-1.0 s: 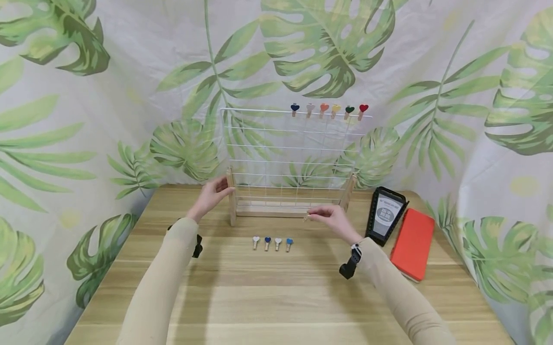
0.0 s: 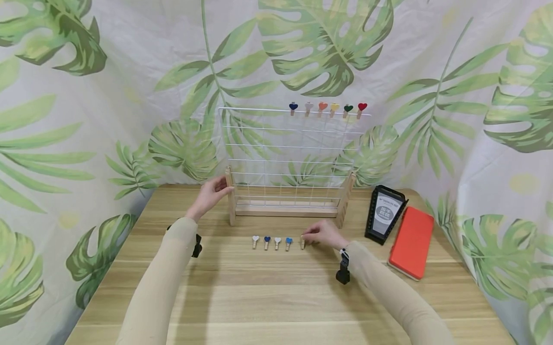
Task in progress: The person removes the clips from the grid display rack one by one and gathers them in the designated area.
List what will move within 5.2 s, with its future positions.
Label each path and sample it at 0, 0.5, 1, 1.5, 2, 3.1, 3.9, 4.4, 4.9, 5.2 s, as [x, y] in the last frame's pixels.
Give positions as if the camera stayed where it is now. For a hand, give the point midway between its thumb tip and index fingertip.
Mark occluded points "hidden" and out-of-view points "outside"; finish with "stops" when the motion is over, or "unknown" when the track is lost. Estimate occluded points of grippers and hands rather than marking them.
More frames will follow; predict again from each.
navy blue heart clip: [294, 108] [294, 108] [294, 108] [294, 108] [294, 108] [292, 108] [293, 101] [301, 122] [304, 178] [308, 205]
right hand: [292, 236] [290, 238] [290, 238] [294, 208] [300, 125] [280, 108] [281, 100] [291, 121] [295, 175] [297, 202]

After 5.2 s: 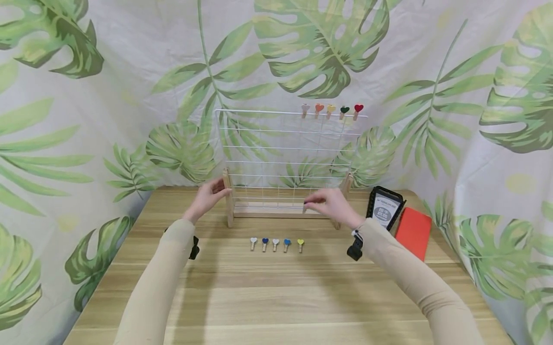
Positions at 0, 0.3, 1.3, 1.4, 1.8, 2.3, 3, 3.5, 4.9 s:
navy blue heart clip: [305, 206] [309, 230] [313, 244] stops
right hand: [294, 203] [298, 225] [301, 238] [301, 238] [303, 237] [307, 217] [310, 113] [295, 109] [295, 107]

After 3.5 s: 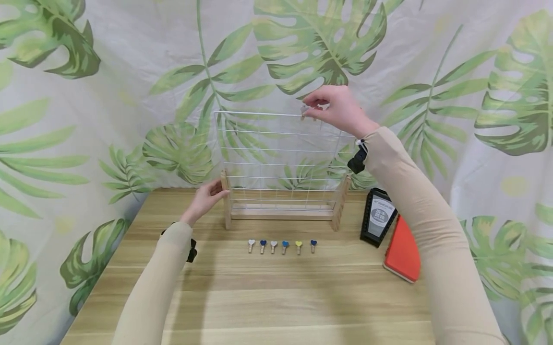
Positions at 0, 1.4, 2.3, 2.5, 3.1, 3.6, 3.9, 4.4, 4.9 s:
pale lilac heart clip: [303, 112] [304, 112] [304, 112] [304, 110] [306, 119] [297, 166] [287, 195] [272, 233] [257, 257]
right hand: [294, 110] [294, 109] [294, 106] [294, 105] [298, 116] [288, 163] [278, 193] [263, 228] [247, 253]

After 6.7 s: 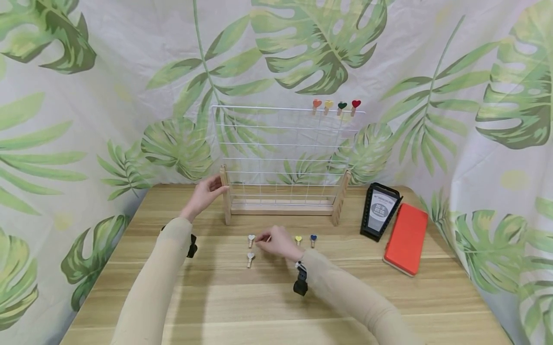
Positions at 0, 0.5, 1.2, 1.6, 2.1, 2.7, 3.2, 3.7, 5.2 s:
coral orange heart clip: [316, 106] [316, 106] [316, 106] [315, 107] [315, 107] [316, 103] [314, 121] [296, 187] [263, 261]
right hand: [247, 241] [282, 163] [305, 98] [304, 103] [303, 105] [306, 99] [304, 118] [287, 183] [252, 254]

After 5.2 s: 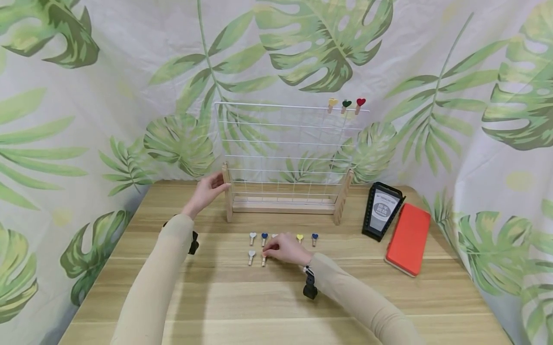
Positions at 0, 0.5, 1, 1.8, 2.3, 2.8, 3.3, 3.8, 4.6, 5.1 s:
golden yellow heart clip: [332, 104] [332, 104] [332, 104] [332, 104] [331, 106] [329, 104] [326, 117] [303, 185] [283, 252] [280, 258]
right hand: [253, 252] [254, 253] [269, 222] [324, 99] [319, 101] [321, 99] [317, 115] [295, 182] [273, 246] [269, 252]

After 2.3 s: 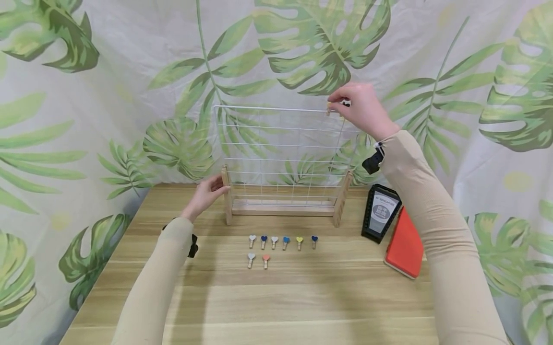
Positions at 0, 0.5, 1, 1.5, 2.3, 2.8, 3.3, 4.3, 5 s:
golden yellow heart clip: [329, 109] [328, 107] [325, 120] [302, 187] [283, 254] [280, 260] stops
right hand: [317, 104] [319, 102] [316, 118] [294, 185] [272, 249] [268, 254] [269, 255] [326, 134] [331, 105]

